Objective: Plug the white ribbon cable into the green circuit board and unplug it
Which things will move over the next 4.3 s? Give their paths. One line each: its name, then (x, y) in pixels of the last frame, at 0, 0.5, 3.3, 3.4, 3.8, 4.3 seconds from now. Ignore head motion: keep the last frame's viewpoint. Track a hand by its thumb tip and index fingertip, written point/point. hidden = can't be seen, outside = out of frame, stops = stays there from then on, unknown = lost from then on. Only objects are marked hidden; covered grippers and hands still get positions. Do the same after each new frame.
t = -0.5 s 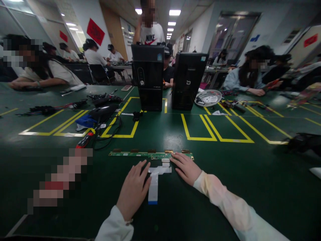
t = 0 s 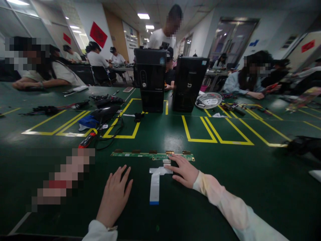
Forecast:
white ribbon cable: (155, 180) (166, 184) hidden (237, 177) (174, 187) (150, 190)
long green circuit board: (153, 156) (163, 159) (268, 152) stops
right hand: (173, 178)/(165, 167) (183, 186)/(176, 170) unknown

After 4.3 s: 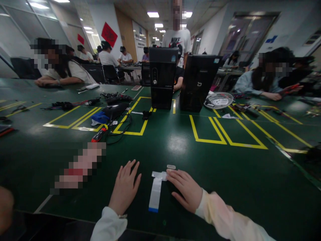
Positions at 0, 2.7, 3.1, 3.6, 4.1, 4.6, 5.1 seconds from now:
white ribbon cable: (157, 185) (157, 186) (157, 186) (157, 186) (157, 186) (171, 177) (160, 174)
long green circuit board: (290, 158) (237, 165) (178, 158) (163, 156) (161, 156) stops
left hand: (140, 175)/(139, 162) (140, 175)/(139, 163) (140, 175)/(139, 163) (140, 175)/(139, 163) (140, 175)/(139, 163) (169, 188)/(172, 174) (181, 188)/(179, 172)
right hand: (173, 195)/(165, 177) (259, 181)/(259, 172) (205, 171)/(204, 159) (182, 173)/(185, 160) (186, 172)/(181, 160) (184, 174)/(179, 162) (184, 174)/(179, 162)

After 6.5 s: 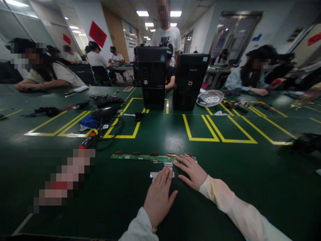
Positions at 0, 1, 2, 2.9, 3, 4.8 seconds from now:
white ribbon cable: (154, 175) (153, 174) (157, 185) (180, 187) (187, 186) hidden
long green circuit board: (153, 158) (154, 158) (153, 158) (180, 161) (188, 161) hidden
left hand: (176, 191)/(173, 172) (172, 191)/(174, 170) (144, 182)/(144, 168) stops
right hand: (179, 176)/(173, 163) (179, 176)/(173, 163) (178, 177)/(171, 166) (198, 194)/(191, 172) (204, 194)/(197, 173) unknown

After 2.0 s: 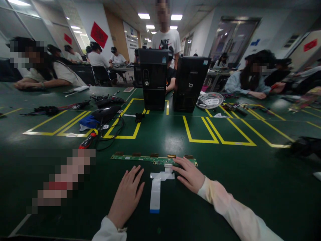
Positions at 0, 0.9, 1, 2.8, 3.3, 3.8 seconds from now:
white ribbon cable: (156, 186) (180, 189) (187, 188) hidden (263, 167) (247, 169)
long green circuit board: (154, 159) (181, 162) (189, 163) hidden (277, 159) (277, 159)
right hand: (178, 178)/(171, 167) (198, 196)/(190, 174) (204, 196)/(197, 174) unknown

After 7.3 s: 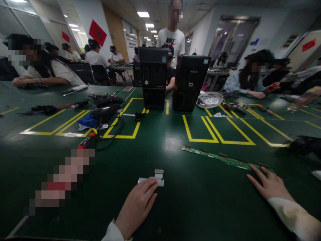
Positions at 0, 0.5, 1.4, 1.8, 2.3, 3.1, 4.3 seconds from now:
white ribbon cable: (157, 181) (157, 181) (159, 180) (160, 181) (154, 179) (160, 174) (159, 173)
long green circuit board: (226, 160) (164, 157) (157, 157) stops
left hand: (154, 195)/(160, 183) (154, 194)/(161, 183) (154, 192)/(161, 183) (157, 190)/(163, 180) (170, 194)/(172, 177) (181, 188)/(178, 171) (182, 189)/(177, 170)
right hand: (251, 174)/(253, 166) (186, 166)/(188, 155) (188, 164)/(182, 159) (185, 168)/(179, 161) (183, 170)/(178, 161) stops

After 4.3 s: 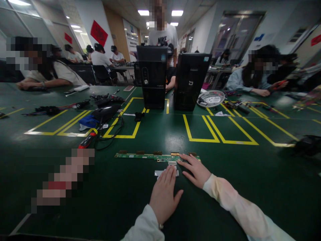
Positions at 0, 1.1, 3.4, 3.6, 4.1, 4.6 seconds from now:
white ribbon cable: (159, 173) (161, 183) (262, 155) (262, 154) (262, 159) (259, 161)
long green circuit board: (157, 157) (157, 158) (272, 148) (271, 148) (275, 153) (275, 153)
left hand: (181, 190)/(176, 170) (133, 182)/(132, 169) stops
right hand: (184, 172)/(178, 162) (179, 179)/(171, 168) (276, 165)/(278, 163) (275, 164)/(278, 162) (278, 164)/(278, 163) (266, 165)/(268, 163)

